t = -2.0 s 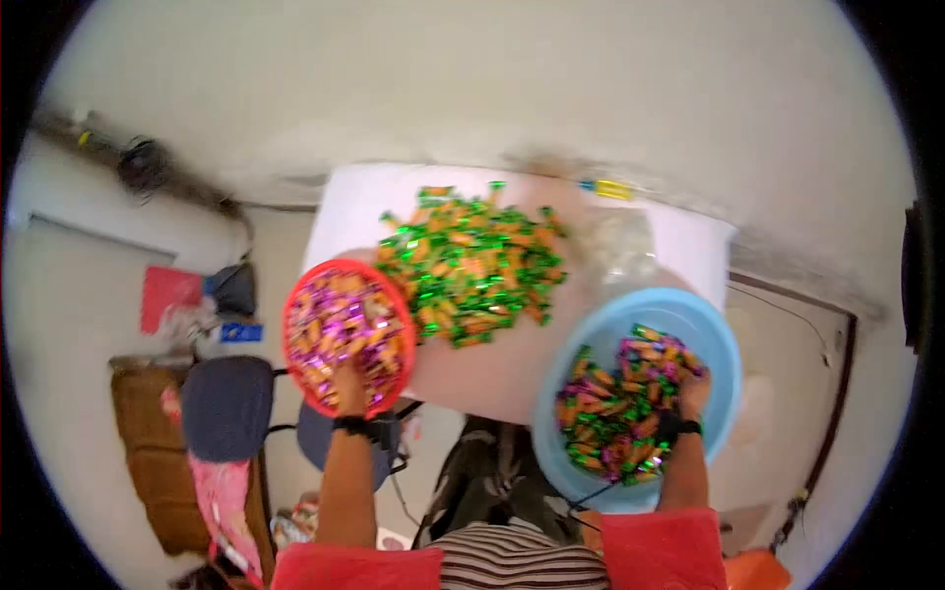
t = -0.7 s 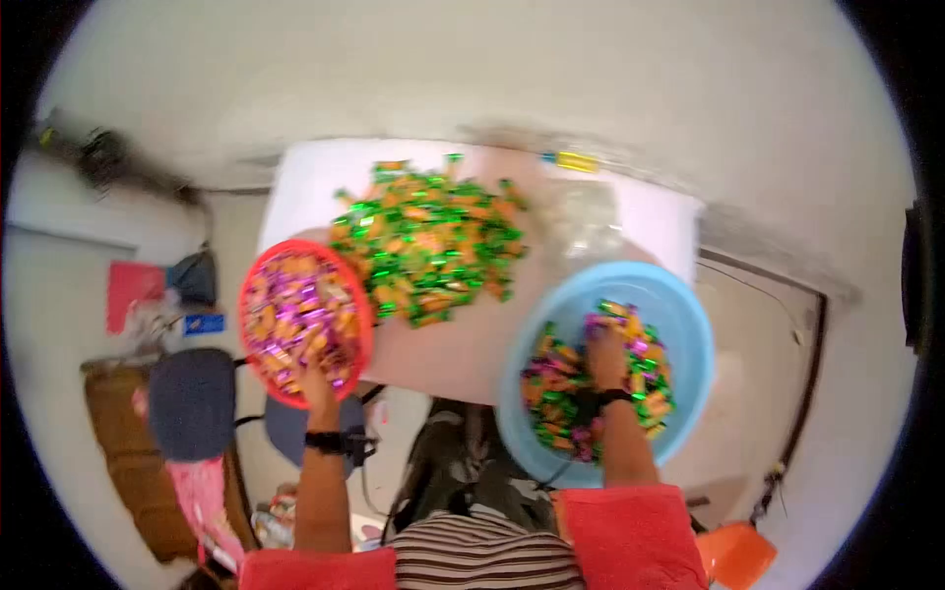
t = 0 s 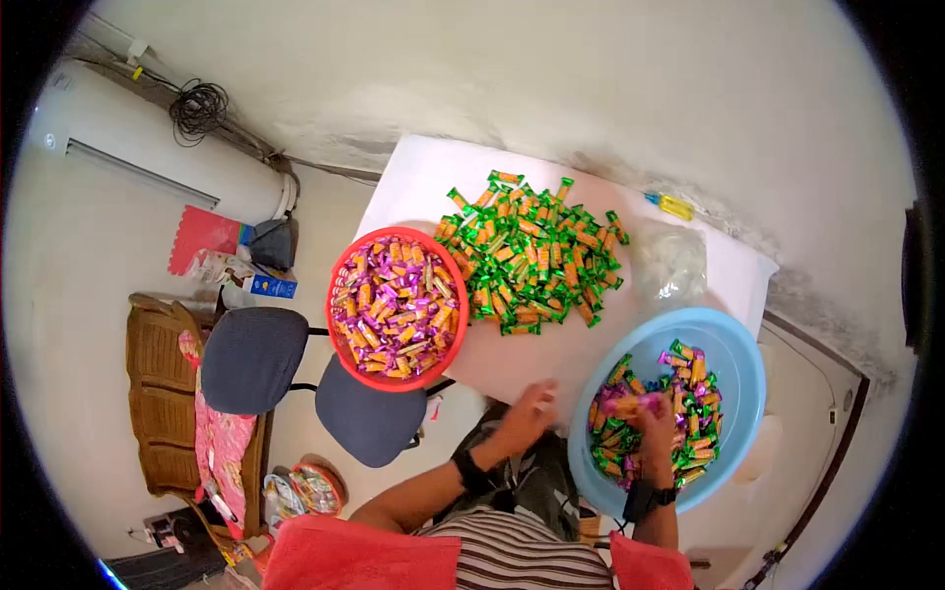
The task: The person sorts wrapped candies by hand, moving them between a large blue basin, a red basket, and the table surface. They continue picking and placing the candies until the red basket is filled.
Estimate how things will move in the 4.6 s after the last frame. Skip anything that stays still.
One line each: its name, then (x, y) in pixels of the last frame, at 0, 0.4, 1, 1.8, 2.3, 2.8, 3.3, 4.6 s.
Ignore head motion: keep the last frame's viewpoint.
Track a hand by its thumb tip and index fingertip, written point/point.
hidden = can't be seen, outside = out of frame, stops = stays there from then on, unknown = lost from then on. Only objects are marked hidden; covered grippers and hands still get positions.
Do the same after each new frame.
purple and orange wrapped candy: (629, 403) (366, 299) hidden hidden hidden hidden hidden hidden
purple and orange wrapped candy: hidden hidden hidden (684, 369) (556, 396) (416, 357) hidden hidden
left hand: (549, 404)/(550, 380) (366, 315)/(365, 312) (333, 311)/(340, 303) (552, 393)/(554, 380) (535, 394)/(536, 386) (422, 371)/(418, 364) (495, 404)/(496, 397) (380, 377)/(377, 368)
right hand: (640, 402)/(644, 396) (558, 393)/(565, 379) (616, 409)/(618, 403) (694, 375)/(705, 366) (579, 405)/(584, 386) (640, 408)/(644, 400) (636, 387)/(645, 376) (544, 409)/(548, 395)

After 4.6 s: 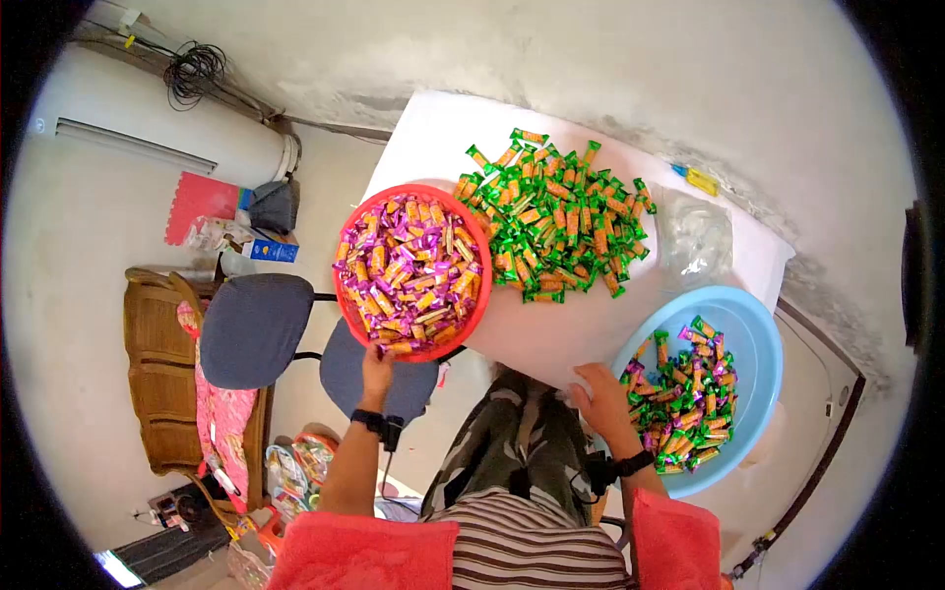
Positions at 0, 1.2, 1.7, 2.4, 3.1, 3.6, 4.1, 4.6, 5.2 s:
purple and orange wrapped candy: hidden (656, 381) (424, 345) hidden hidden hidden hidden hidden hidden
purple and orange wrapped candy: hidden hidden hidden (626, 384) (649, 367) (454, 328) (398, 330) hidden hidden
purple and orange wrapped candy: hidden hidden hidden hidden hidden hidden hidden (638, 373) (581, 369)
left hand: (395, 347)/(391, 338) (613, 397)/(618, 372) (417, 349)/(415, 343) (510, 378)/(513, 368) (599, 386)/(604, 364) (458, 342)/(451, 330) (422, 342)/(403, 326) (526, 378)/(524, 358) (565, 379)/(565, 362)
right hand: (576, 384)/(580, 370) (675, 376)/(671, 377) (607, 370)/(608, 365) (632, 374)/(643, 365) (664, 360)/(661, 360) (621, 358)/(618, 355) (651, 377)/(657, 376) (643, 373)/(651, 364) (607, 369)/(607, 362)

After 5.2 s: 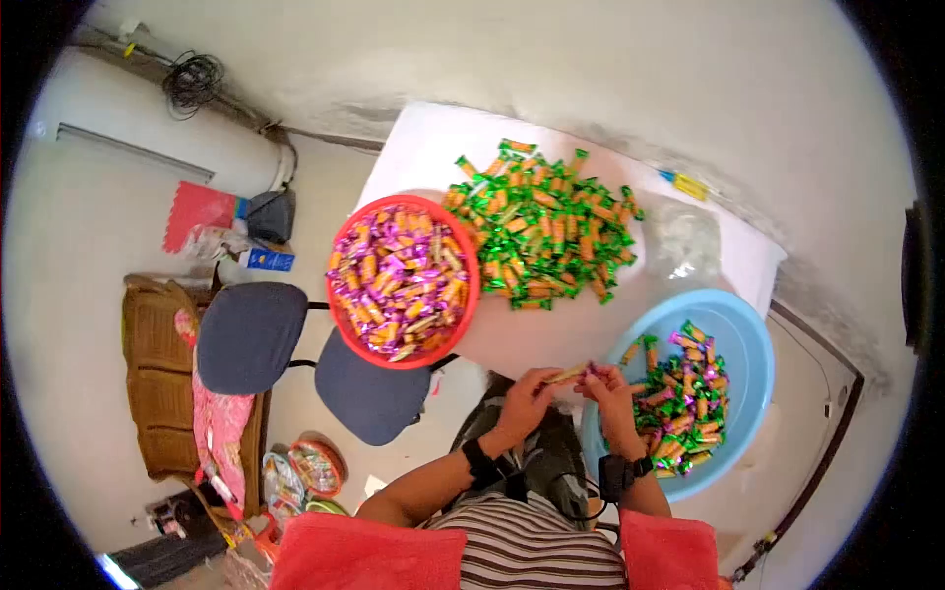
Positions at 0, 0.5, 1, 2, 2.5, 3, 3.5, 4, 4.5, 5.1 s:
purple and orange wrapped candy: (565, 375) (347, 330) hidden hidden hidden hidden hidden hidden hidden hidden
purple and orange wrapped candy: hidden hidden hidden (591, 379) (339, 321) hidden hidden hidden hidden hidden
purple and orange wrapped candy: hidden hidden hidden hidden hidden hidden hidden (636, 384) (430, 334) hidden
left hand: (550, 384)/(549, 367) (350, 332)/(346, 333) (415, 361)/(397, 349) (578, 399)/(578, 372) (342, 320)/(334, 315) (409, 351)/(398, 336) (527, 396)/(534, 384) (606, 400)/(615, 377) (434, 344)/(427, 334) (448, 357)/(441, 340)
right hand: (592, 374)/(592, 367) (590, 371)/(593, 366) (637, 381)/(643, 375) (610, 372)/(610, 370) (563, 375)/(562, 371) (634, 387)/(638, 384) (680, 342)/(681, 334) (648, 379)/(650, 372) (604, 377)/(607, 363) (701, 366)/(710, 357)

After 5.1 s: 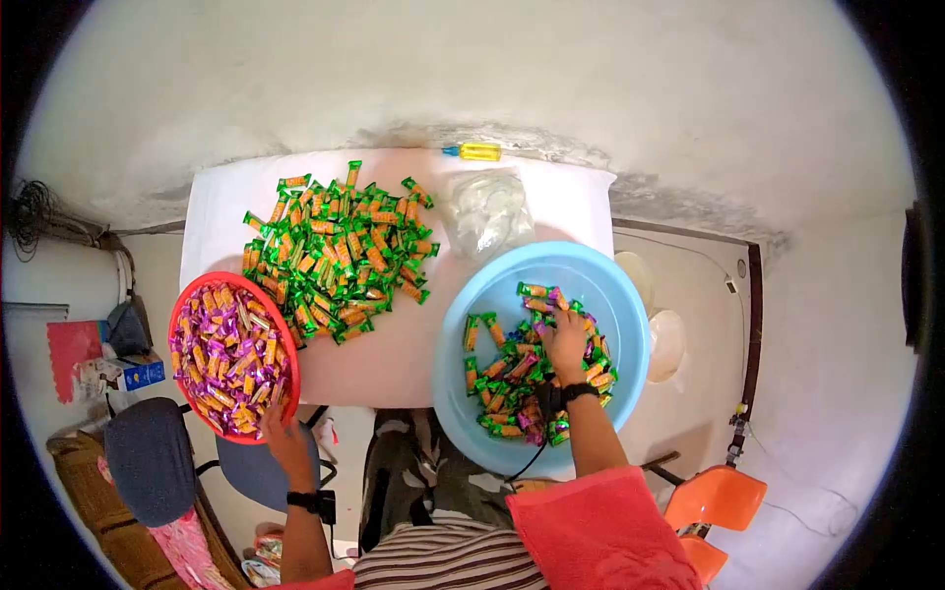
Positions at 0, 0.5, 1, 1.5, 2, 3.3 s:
purple and orange wrapped candy: (537, 305) (528, 306) (368, 408) (228, 424) hidden hidden
left hand: (292, 417)/(278, 403) (390, 411)/(385, 399) (364, 407)/(358, 390) (228, 427)/(225, 429) (244, 434)/(241, 433) (362, 408)/(356, 395)
right hand: (550, 322)/(555, 310) (531, 310)/(532, 302) (388, 406)/(377, 386) (399, 399)/(394, 378) (535, 336)/(543, 321) (493, 320)/(484, 305)

